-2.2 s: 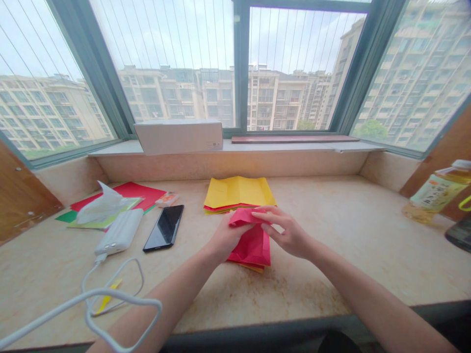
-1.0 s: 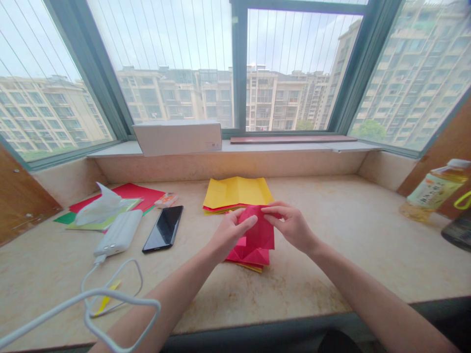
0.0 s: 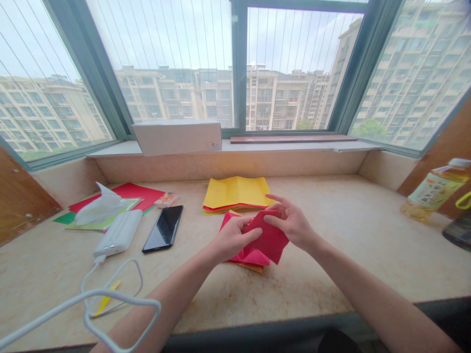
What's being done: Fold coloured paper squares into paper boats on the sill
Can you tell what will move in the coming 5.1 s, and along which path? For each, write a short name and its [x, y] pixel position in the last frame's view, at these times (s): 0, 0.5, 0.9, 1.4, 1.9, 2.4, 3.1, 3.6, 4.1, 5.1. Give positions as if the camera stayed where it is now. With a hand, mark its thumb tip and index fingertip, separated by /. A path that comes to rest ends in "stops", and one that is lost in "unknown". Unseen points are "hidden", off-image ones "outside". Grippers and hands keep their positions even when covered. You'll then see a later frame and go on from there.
red folded origami paper: [266, 234] [252, 221] [252, 220] [257, 226] [257, 229] [253, 228] [262, 235] stops
left hand: [267, 233]/[271, 232] [252, 212]/[254, 208] [252, 213]/[253, 205] [260, 223]/[260, 212] [262, 223]/[260, 231] [261, 221]/[259, 228] [255, 216]/[255, 214] [253, 213]/[254, 218] [255, 217]/[256, 218] [254, 217]/[255, 219]
right hand: [265, 219]/[264, 197] [272, 229]/[263, 215] [267, 231]/[258, 215] [267, 225]/[258, 223] [265, 214]/[263, 210] [262, 219]/[253, 209] [263, 223]/[253, 213] stops

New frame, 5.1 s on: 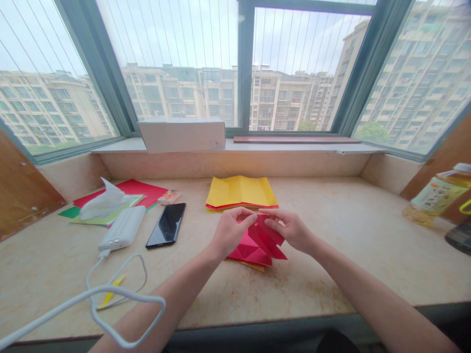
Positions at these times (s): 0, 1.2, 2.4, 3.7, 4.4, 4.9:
red folded origami paper: [266, 235] [268, 233] [256, 213] [254, 210] [249, 212] [249, 211]
right hand: [266, 222]/[259, 212] [268, 219]/[262, 209] [269, 222]/[263, 209] [269, 219]/[264, 218] [269, 230]/[257, 229] [260, 222]/[258, 223]

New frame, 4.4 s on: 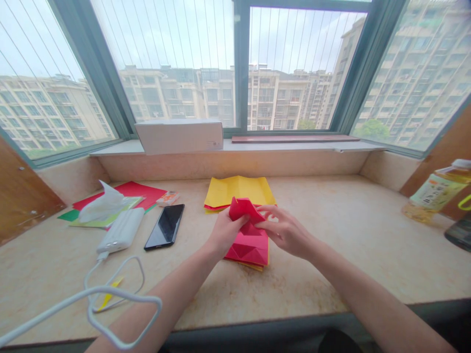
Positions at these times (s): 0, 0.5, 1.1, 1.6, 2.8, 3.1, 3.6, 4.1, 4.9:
red folded origami paper: [246, 212] [246, 212] [253, 212] [256, 210] [256, 216] [259, 217] [264, 202] [247, 210] [248, 212]
left hand: [253, 214]/[252, 211] [254, 216]/[254, 215] [247, 208]/[247, 209] [245, 207]/[248, 207] [249, 208]/[249, 214] [256, 215]/[252, 215] [251, 210]/[247, 215] stops
right hand: [266, 230]/[254, 229] [257, 222]/[255, 223] [264, 218]/[259, 216] [267, 215]/[263, 212] [269, 213]/[267, 197] [271, 211]/[267, 201] [277, 204]/[274, 203] [262, 228]/[254, 217] [262, 227]/[249, 216]

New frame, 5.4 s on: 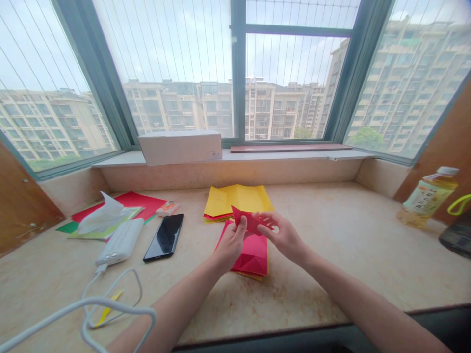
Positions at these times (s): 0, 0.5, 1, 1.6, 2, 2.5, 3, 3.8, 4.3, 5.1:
red folded origami paper: [251, 222] [254, 226] [255, 227] [255, 229] [256, 233] [256, 233] [255, 232] [256, 226] [256, 226] [249, 216]
left hand: [246, 216]/[261, 218] [250, 225]/[249, 220] [256, 232]/[263, 226] [255, 232]/[264, 224] [259, 240]/[268, 228] [255, 236]/[264, 228] [256, 234]/[260, 232] [254, 231]/[257, 230] [255, 232]/[255, 227] [251, 221]/[248, 219]
right hand: [257, 227]/[256, 218] [266, 225]/[264, 225] [267, 225]/[264, 226] [270, 221]/[265, 220] [269, 221]/[266, 220] [267, 224]/[264, 225] [268, 225]/[263, 226] [267, 227]/[261, 228] [268, 224]/[264, 224] [267, 224]/[264, 223]

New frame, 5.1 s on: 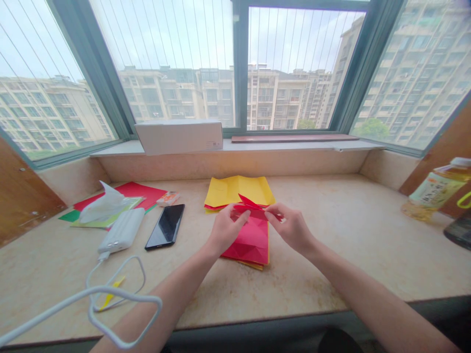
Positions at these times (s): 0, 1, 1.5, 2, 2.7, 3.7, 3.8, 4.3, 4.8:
red folded origami paper: [249, 207] [267, 216] [269, 218] [262, 214] [263, 217] [266, 220] [265, 218] stops
left hand: [251, 211]/[248, 210] [255, 223]/[257, 224] [259, 231]/[266, 228] [253, 221]/[259, 220] [255, 221]/[253, 199] [258, 223]/[261, 218] [260, 226]/[261, 216] [257, 227]/[258, 205] [254, 222]/[260, 217]
right hand: [268, 214]/[264, 214] [266, 216]/[266, 201] [264, 214]/[265, 208] [269, 210]/[271, 194] [268, 214]/[269, 206] [280, 213]/[271, 213] [280, 210]/[270, 211] [268, 222]/[265, 203] [265, 221]/[265, 212]

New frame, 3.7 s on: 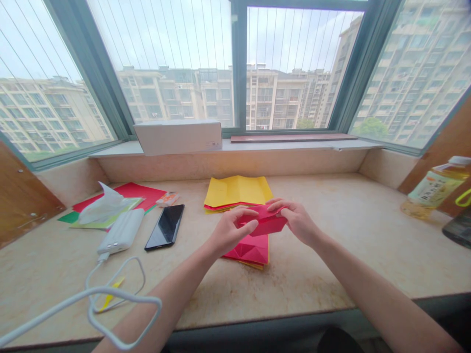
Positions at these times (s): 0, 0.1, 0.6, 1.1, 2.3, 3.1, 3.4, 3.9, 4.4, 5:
left hand: [257, 223]/[261, 218] [259, 226]/[260, 216] [257, 227]/[257, 205] [253, 222]/[259, 217] [255, 222]/[254, 216] [258, 227]/[261, 220] [256, 224]/[257, 225] [256, 222]/[258, 224] [256, 223]/[256, 228] [256, 225]/[258, 231]
right hand: [279, 213]/[270, 213] [279, 210]/[269, 211] [267, 222]/[264, 203] [264, 220]/[264, 212] [265, 216]/[265, 216] [262, 224]/[258, 223] [262, 224]/[259, 224] [261, 222]/[262, 226] [261, 224]/[262, 226] [259, 226]/[260, 226]

